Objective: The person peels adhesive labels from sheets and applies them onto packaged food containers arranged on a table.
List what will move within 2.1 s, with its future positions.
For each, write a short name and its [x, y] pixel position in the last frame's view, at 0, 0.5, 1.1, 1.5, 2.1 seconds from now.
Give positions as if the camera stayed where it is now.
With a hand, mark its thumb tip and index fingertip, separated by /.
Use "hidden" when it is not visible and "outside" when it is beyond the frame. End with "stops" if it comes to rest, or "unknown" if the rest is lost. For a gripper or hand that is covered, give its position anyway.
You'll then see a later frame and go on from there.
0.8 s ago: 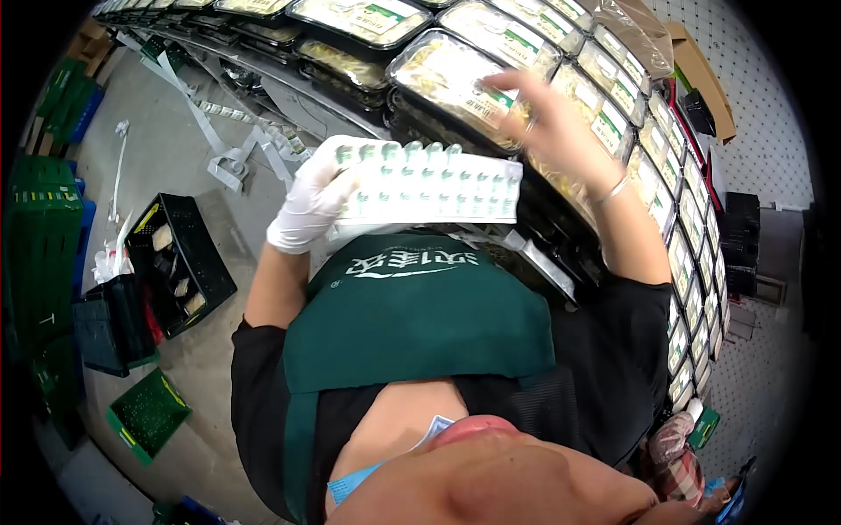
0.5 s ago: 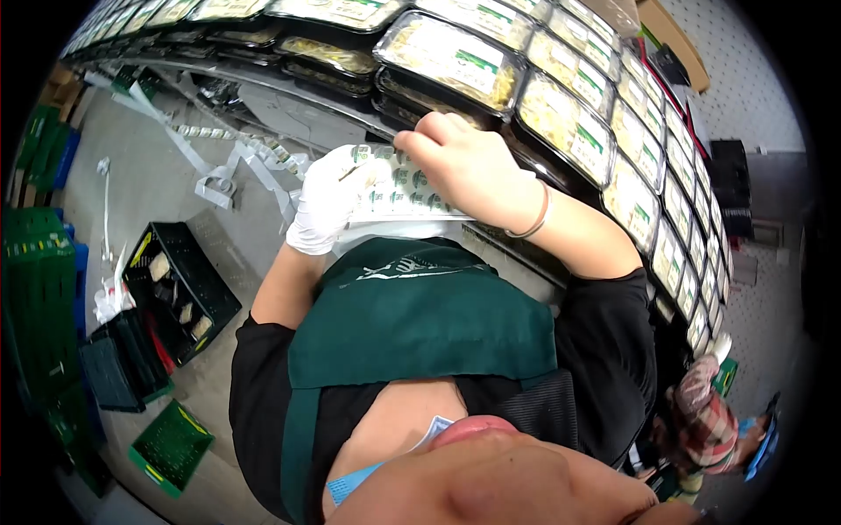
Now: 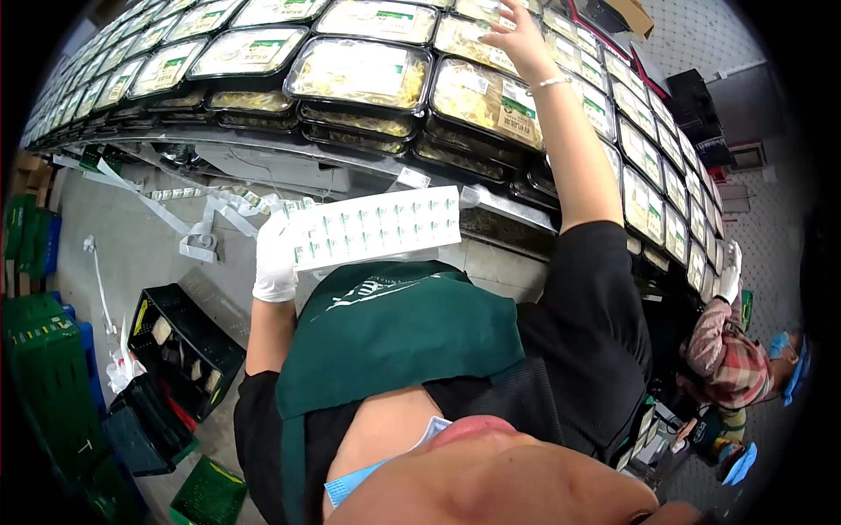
white sheet of small green labels: [372, 227] [385, 216] [430, 214] [471, 211] [510, 211]
left hand: [304, 220]/[311, 211] [319, 217]/[323, 208] [359, 188]/[366, 186] [412, 180]/[413, 181] [459, 189]/[457, 192]
right hand: [480, 39]/[493, 7] [514, 49]/[523, 26] [589, 156]/[601, 136] [602, 143]/[627, 120] [596, 151]/[618, 121]

